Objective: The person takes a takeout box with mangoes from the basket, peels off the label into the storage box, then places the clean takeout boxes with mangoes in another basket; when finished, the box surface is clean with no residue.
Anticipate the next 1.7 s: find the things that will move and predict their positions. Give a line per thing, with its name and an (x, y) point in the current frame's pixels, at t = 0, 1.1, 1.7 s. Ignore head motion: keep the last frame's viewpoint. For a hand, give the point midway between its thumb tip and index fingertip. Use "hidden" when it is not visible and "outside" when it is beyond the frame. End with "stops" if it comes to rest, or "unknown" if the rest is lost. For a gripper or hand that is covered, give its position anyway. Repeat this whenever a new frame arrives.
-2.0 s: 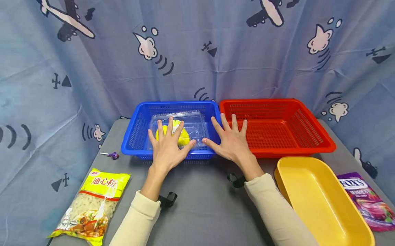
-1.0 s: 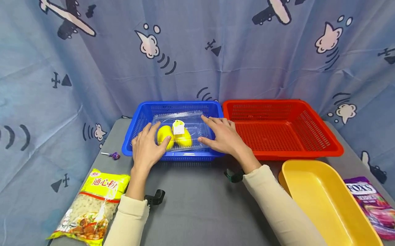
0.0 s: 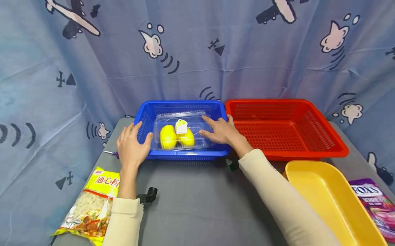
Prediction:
clear plastic takeout box with two mangoes: (181, 131) (189, 128) (197, 119)
white and yellow sticker label: (181, 127) (184, 125) (195, 113)
left hand: (153, 128) (145, 131) (146, 132)
right hand: (208, 124) (211, 118) (229, 109)

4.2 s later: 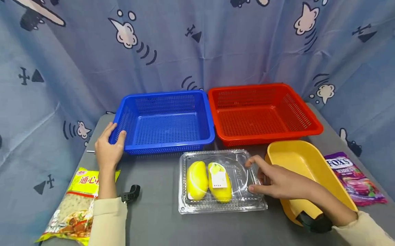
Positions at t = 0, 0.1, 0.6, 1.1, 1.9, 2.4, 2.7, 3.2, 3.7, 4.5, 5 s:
left hand: (127, 126) (127, 126) (130, 119) (195, 143) (210, 167) stops
right hand: (254, 177) (254, 177) (256, 171) (234, 164) (223, 169) (226, 171) (223, 165) (219, 167) (218, 167) stops

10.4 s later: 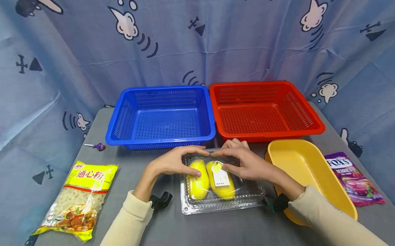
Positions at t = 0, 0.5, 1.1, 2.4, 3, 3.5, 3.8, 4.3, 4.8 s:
white and yellow sticker label: (220, 175) (221, 175) (220, 175) (223, 179) (223, 180) (224, 181) (226, 181) stops
right hand: (223, 163) (224, 165) (223, 162) (233, 171) (237, 172) (239, 173) stops

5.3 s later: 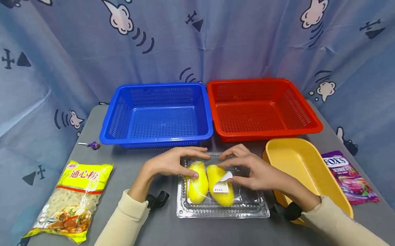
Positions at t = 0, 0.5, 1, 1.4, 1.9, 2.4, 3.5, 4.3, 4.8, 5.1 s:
clear plastic takeout box with two mangoes: (222, 184) (221, 183) (219, 179) (218, 178) stops
white and yellow sticker label: (223, 184) (221, 183) (218, 179) (219, 178) (220, 176) (222, 176) (251, 166) (288, 164) (285, 165) (284, 166)
right hand: (230, 171) (229, 175) (228, 172) (229, 171) (234, 173) (238, 174) (260, 163) (298, 165) (292, 170) (291, 171)

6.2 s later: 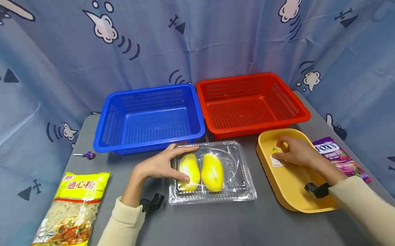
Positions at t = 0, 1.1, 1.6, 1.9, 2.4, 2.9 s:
clear plastic takeout box with two mangoes: (212, 172) (211, 173) (213, 175) (215, 175) (221, 190) (221, 196)
left hand: (200, 164) (188, 159) (194, 160) (197, 159) (203, 165) (203, 167)
right hand: (281, 152) (249, 149) (270, 122) (293, 112) (298, 111) (299, 112)

